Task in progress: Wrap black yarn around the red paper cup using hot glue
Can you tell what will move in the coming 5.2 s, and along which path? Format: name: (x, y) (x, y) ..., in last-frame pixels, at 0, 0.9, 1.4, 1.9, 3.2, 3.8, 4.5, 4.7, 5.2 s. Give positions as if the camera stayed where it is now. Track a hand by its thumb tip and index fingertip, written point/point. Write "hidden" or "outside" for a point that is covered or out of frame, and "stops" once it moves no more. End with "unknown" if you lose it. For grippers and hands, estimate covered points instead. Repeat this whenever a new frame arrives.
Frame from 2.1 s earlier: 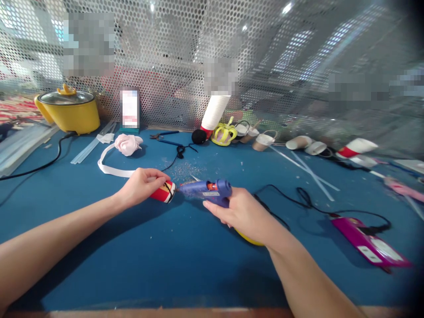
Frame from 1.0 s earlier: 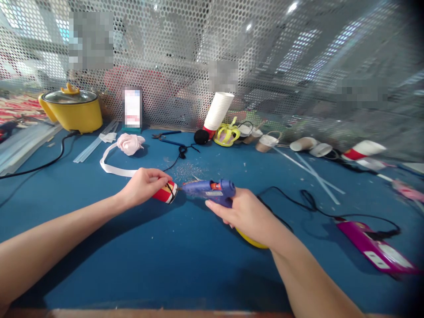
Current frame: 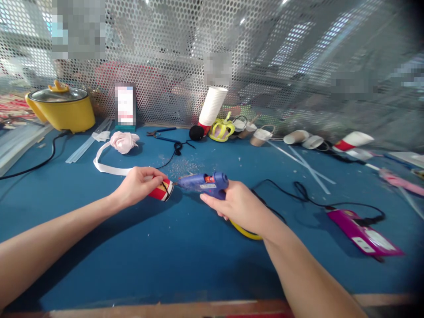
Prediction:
red paper cup: (161, 190) (160, 190) (160, 190) (161, 190) (160, 190) (161, 185) (165, 178) (168, 184) (165, 184)
blue hot glue gun: (206, 184) (206, 187) (206, 189) (205, 182) (206, 184) (214, 163) stops
black yarn strand: (167, 187) (167, 188) (167, 187) (167, 188) (167, 188) (167, 185) (170, 185) (173, 194) (185, 170)
left hand: (166, 178)/(167, 181) (166, 178)/(167, 181) (165, 177)/(167, 181) (166, 178)/(167, 181) (165, 178)/(167, 181) (164, 174)/(167, 177) (163, 176)/(170, 176) (166, 188)/(175, 187) (170, 176)/(172, 169)
right hand: (201, 195)/(208, 201) (201, 198)/(212, 208) (202, 199)/(212, 209) (200, 193)/(208, 199) (202, 196)/(209, 202) (207, 173)/(210, 172) (187, 151)/(189, 164) (160, 159)/(154, 176) (184, 143)/(187, 151)

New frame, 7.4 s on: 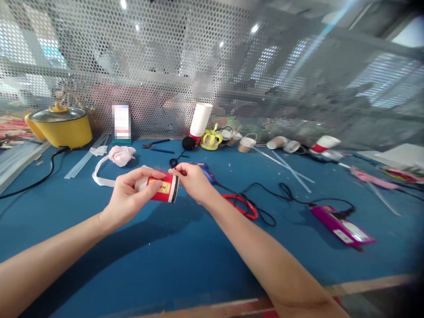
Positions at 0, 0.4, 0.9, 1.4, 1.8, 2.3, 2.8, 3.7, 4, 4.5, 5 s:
red paper cup: (161, 187) (151, 176) (154, 181) (154, 182) (149, 174) (161, 182) (168, 197) (164, 200) (162, 198) (162, 199) (160, 194)
black yarn strand: (176, 180) (168, 173) (169, 178) (169, 180) (164, 172) (179, 182) (183, 195) (173, 198) (169, 196) (168, 196) (167, 191)
left hand: (161, 182)/(162, 179) (152, 163)/(152, 162) (158, 171)/(158, 169) (156, 173)/(159, 171) (150, 161)/(150, 159) (164, 183)/(164, 168) (174, 206)/(179, 184) (169, 192)/(171, 191) (168, 191)/(169, 193) (167, 191)/(169, 193) (164, 185)/(165, 187)
right hand: (168, 169)/(175, 177) (174, 175)/(179, 181) (171, 181)/(170, 185) (170, 184)/(170, 188) (182, 176)/(179, 162) (182, 172)/(180, 184) (182, 181)/(184, 187) (203, 152)/(199, 158) (202, 177)/(202, 175) (204, 183)/(204, 184) (197, 195)/(194, 193)

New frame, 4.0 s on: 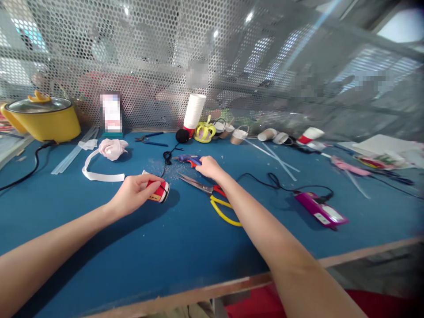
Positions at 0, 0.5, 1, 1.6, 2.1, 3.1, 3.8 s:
blue hot glue gun: (193, 162) (195, 158) (195, 163) (190, 174) stops
left hand: (161, 183)/(164, 185) (161, 183)/(163, 185) (158, 177)/(159, 180) stops
right hand: (196, 169)/(196, 167) (198, 174)/(198, 174) (190, 185)/(188, 184) (187, 190)/(190, 193) stops

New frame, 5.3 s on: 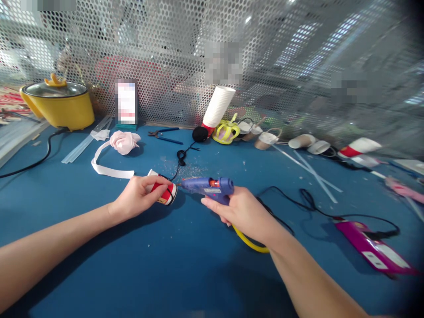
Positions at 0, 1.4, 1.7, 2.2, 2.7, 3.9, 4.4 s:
blue hot glue gun: (211, 187) (212, 189) (214, 194) (212, 200) (211, 188) (214, 196) (213, 182)
right hand: (202, 199)/(211, 207) (203, 201)/(205, 205) (205, 205)/(211, 212) (206, 211)/(205, 212) (204, 200)/(207, 204) (206, 207)/(210, 213) (203, 195)/(208, 197)

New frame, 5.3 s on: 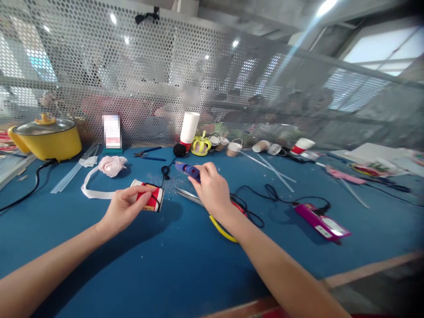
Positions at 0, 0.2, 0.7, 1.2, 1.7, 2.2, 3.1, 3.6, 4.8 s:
red paper cup: (150, 197) (150, 197) (149, 194) (150, 195) (154, 200) (154, 202) stops
blue hot glue gun: (190, 170) (192, 163) (195, 180) stops
black yarn strand: (158, 194) (158, 196) (157, 193) (162, 187) (164, 194) (165, 197) (166, 195) (164, 196) (168, 195)
left hand: (150, 194)/(155, 191) (150, 192)/(154, 190) (149, 190)/(155, 188) (149, 196)/(153, 179) (152, 200)/(159, 184) (153, 202)/(158, 187) (154, 205)/(162, 191) (155, 204)/(160, 189) (154, 201)/(157, 188)
right hand: (192, 177)/(193, 170) (192, 171)/(199, 165) (188, 173)/(190, 177) (163, 174)/(166, 181) (170, 173)/(156, 183) (174, 175)/(169, 193) (169, 181)/(157, 195) (168, 186)/(158, 193) (166, 189)/(169, 190)

